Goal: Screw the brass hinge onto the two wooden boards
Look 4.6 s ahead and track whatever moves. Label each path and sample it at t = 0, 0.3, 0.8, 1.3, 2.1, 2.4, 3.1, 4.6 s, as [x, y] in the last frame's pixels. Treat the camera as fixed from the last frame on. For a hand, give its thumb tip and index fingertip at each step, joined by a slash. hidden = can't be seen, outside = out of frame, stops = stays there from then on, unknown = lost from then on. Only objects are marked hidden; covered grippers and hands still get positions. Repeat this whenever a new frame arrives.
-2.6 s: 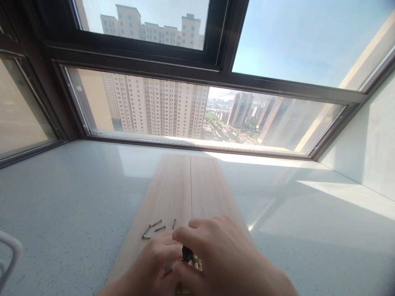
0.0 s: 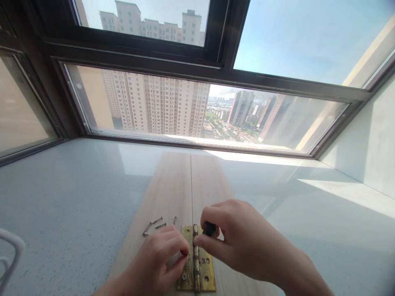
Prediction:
black-handled screwdriver: [209, 229] [219, 223] [216, 218] [210, 220] [204, 226] [198, 231] [193, 243] hidden
left hand: [181, 254]/[184, 262] [182, 254]/[185, 261] [183, 254]/[186, 263] [184, 254]/[186, 262] [181, 255]/[184, 260] [179, 255]/[181, 258] [185, 256]/[186, 264] [187, 254]/[183, 270]
right hand: [202, 238]/[217, 241] [211, 227]/[223, 234] [210, 220]/[221, 226] [206, 224]/[217, 229] [198, 230]/[206, 236] [192, 240]/[198, 243] [188, 249]/[203, 249] [182, 248]/[192, 255]

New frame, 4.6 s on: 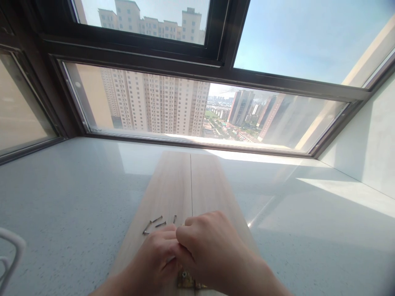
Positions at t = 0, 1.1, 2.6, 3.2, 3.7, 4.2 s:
black-handled screwdriver: hidden [209, 231] [217, 224] [204, 230] [193, 236] [193, 238]
left hand: [188, 252]/[183, 268] [175, 255]/[177, 259] [184, 248]/[188, 257] [180, 251]/[182, 255] [180, 252]/[184, 256] [166, 214]/[170, 206]
right hand: [182, 246]/[193, 253] [198, 225]/[222, 237] [206, 218]/[230, 231] [195, 231]/[212, 238] [189, 236]/[203, 241] [187, 235]/[201, 244]

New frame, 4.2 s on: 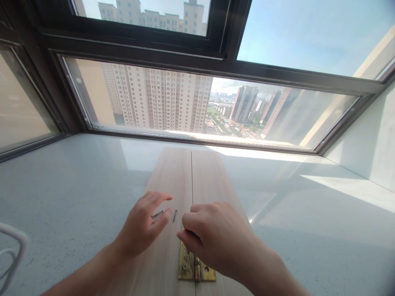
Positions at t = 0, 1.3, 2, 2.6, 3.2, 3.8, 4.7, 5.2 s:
black-handled screwdriver: [192, 234] [191, 232] [191, 232] [191, 236] [192, 235] [190, 236] [186, 237] [186, 241]
left hand: [166, 209]/[170, 202] [161, 197]/[163, 184] [182, 255]/[182, 249] [183, 245]/[183, 252] [185, 247]/[185, 254] [184, 249]/[186, 254] [187, 243]/[184, 259] [186, 244]/[187, 259]
right hand: [187, 231]/[200, 239] [186, 228]/[201, 236] [184, 229]/[197, 238] [191, 243]/[197, 241] [191, 241]/[199, 243] [189, 239]/[198, 242] [189, 248]/[187, 246] [189, 250]/[188, 249]

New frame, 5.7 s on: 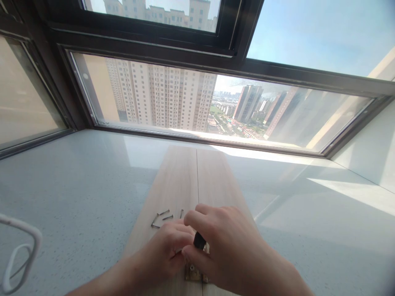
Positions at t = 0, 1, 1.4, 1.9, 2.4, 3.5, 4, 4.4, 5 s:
black-handled screwdriver: [199, 242] [215, 221] [211, 227] [212, 227] [206, 224] [202, 234] [202, 235] [199, 239] [199, 231]
left hand: [195, 248]/[191, 265] [192, 264]/[207, 252] [191, 248]/[196, 252] [191, 248]/[196, 247] [189, 245]/[194, 249] [188, 247]/[194, 248] [188, 248]/[197, 247] unknown
right hand: [193, 247]/[200, 245] [208, 222]/[215, 229] [202, 227]/[209, 235] [202, 225]/[207, 233] [204, 231]/[202, 232] [199, 241]/[204, 243] [198, 241]/[203, 244] [195, 243]/[202, 248] [196, 233]/[193, 239]

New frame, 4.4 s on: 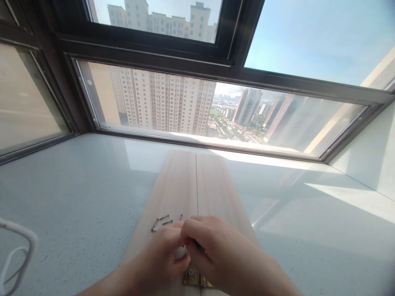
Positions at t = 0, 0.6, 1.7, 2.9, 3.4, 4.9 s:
black-handled screwdriver: [197, 244] [197, 236] [196, 233] [198, 239] [202, 240] [202, 236]
right hand: [193, 248]/[200, 253] [194, 238]/[192, 245] [199, 243]/[186, 234] [204, 250]/[197, 249] [207, 250]/[208, 256] [204, 244]/[207, 254]

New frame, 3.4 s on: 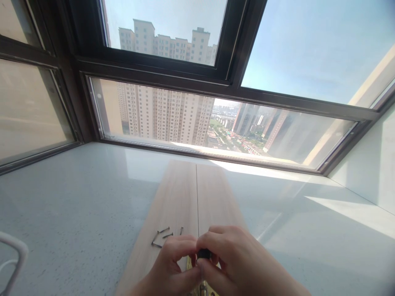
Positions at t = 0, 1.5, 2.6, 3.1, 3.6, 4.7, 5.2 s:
black-handled screwdriver: [204, 254] [203, 249] [199, 252] [201, 253] [202, 252] [194, 255] [200, 252]
left hand: [211, 268]/[210, 273] [191, 273]/[200, 276] [203, 264]/[196, 262] [203, 263]/[199, 267] [199, 271]/[202, 269] unknown
right hand: [208, 265]/[209, 270] [206, 258]/[208, 268] [198, 264]/[206, 262] [197, 266]/[202, 264] [201, 264]/[208, 262] [196, 269]/[195, 264] [195, 263]/[197, 259]

